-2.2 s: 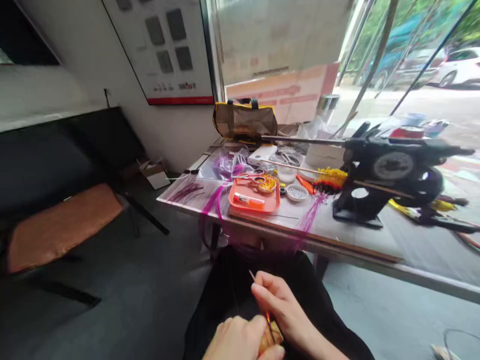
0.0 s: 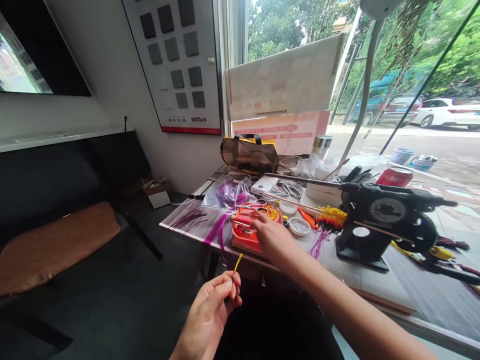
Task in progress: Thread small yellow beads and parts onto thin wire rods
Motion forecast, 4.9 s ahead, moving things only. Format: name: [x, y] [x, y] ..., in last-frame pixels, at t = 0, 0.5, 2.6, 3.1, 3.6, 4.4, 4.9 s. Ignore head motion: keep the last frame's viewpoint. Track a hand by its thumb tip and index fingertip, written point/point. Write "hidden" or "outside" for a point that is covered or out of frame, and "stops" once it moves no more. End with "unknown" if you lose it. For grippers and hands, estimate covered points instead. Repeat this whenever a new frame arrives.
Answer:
pink-handled scissors: [254, 209] [251, 208] hidden hidden hidden [244, 214] [252, 215]
orange lighter: [247, 231] [247, 231] [247, 231] [247, 231] [247, 231] [248, 234] [242, 292]
needle tool with yellow handle: [259, 235] [247, 242] stops
small yellow and red cord piece: [237, 265] [230, 293] [230, 319] [228, 319] [215, 322] [222, 315] [223, 317]
left hand: [232, 280]/[236, 281] [220, 275]/[213, 287] [223, 311]/[220, 336] [221, 312]/[218, 335] [213, 311]/[207, 338] [220, 304]/[215, 334] [218, 306]/[213, 334]
right hand: [262, 234]/[251, 233] [253, 203]/[254, 200] unknown

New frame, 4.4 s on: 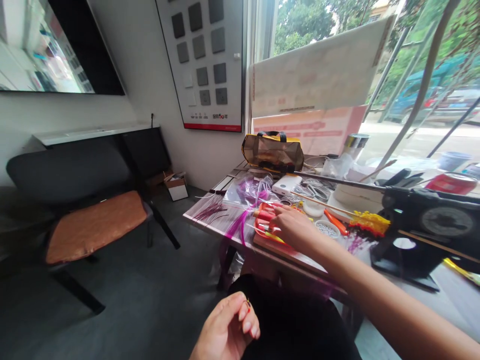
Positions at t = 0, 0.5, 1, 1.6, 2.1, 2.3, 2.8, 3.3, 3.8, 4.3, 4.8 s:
orange lighter: [271, 229] [274, 284] [272, 302] [267, 304] [256, 323] stops
small yellow and red cord piece: [248, 303] [249, 305] [249, 310] [242, 317] [238, 319] [238, 319] stops
left hand: [246, 292]/[241, 319] [244, 294]/[239, 319] [250, 299]/[247, 319] [239, 306]/[238, 330] [236, 308]/[232, 335] [235, 307]/[232, 334] [238, 309]/[234, 337] stops
right hand: [277, 228]/[272, 233] [269, 292]/[265, 292] [246, 318]/[253, 319] [244, 312]/[249, 326] [253, 290]/[255, 354] [253, 292]/[257, 353] [248, 298]/[255, 353] [249, 298]/[253, 354] [250, 296]/[253, 353] [249, 298]/[253, 355] [249, 298]/[254, 351]

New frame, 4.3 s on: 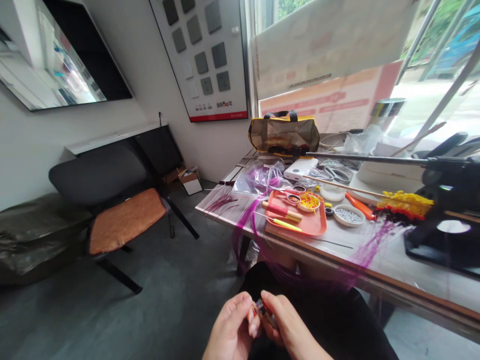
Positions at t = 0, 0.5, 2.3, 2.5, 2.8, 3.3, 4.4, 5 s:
orange lighter: [266, 314] [267, 313] [281, 212] [276, 215] [278, 214] [283, 212] stops
small yellow and red cord piece: [253, 307] [254, 306] hidden [255, 289] [258, 285] [265, 287] [272, 287] [275, 278]
right hand: [260, 286]/[267, 338] [260, 286]/[268, 334] [295, 218]/[282, 209] [284, 220]/[273, 211] [281, 215]/[273, 208] [267, 278]/[270, 293] [271, 279]/[282, 296] [274, 283]/[279, 290]

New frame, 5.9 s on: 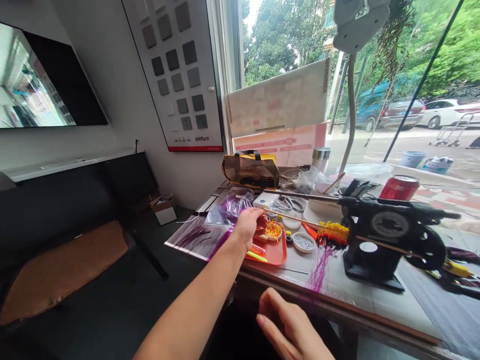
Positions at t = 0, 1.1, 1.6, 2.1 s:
right hand: [257, 318]/[265, 326] [318, 272]/[313, 277] unknown

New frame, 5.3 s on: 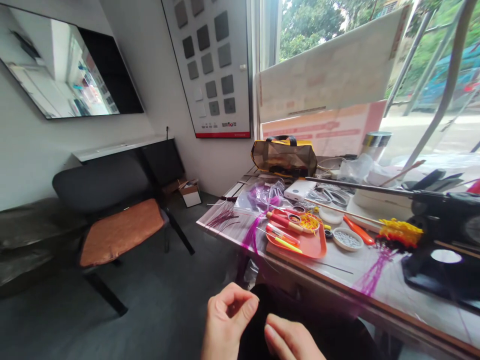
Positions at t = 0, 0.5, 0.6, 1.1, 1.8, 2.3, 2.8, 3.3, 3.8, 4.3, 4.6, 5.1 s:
thin dark purple strand: hidden hidden [233, 222] [270, 310] [281, 339] [276, 343] [277, 345] [276, 346] [275, 345] stops
left hand: [260, 298]/[258, 312] [236, 233]/[238, 235] [237, 218]/[236, 216] [273, 317]/[268, 310] [277, 336]/[276, 351] [271, 332]/[272, 351] [274, 332]/[271, 353] [275, 332]/[272, 355] [276, 334]/[272, 358] stops

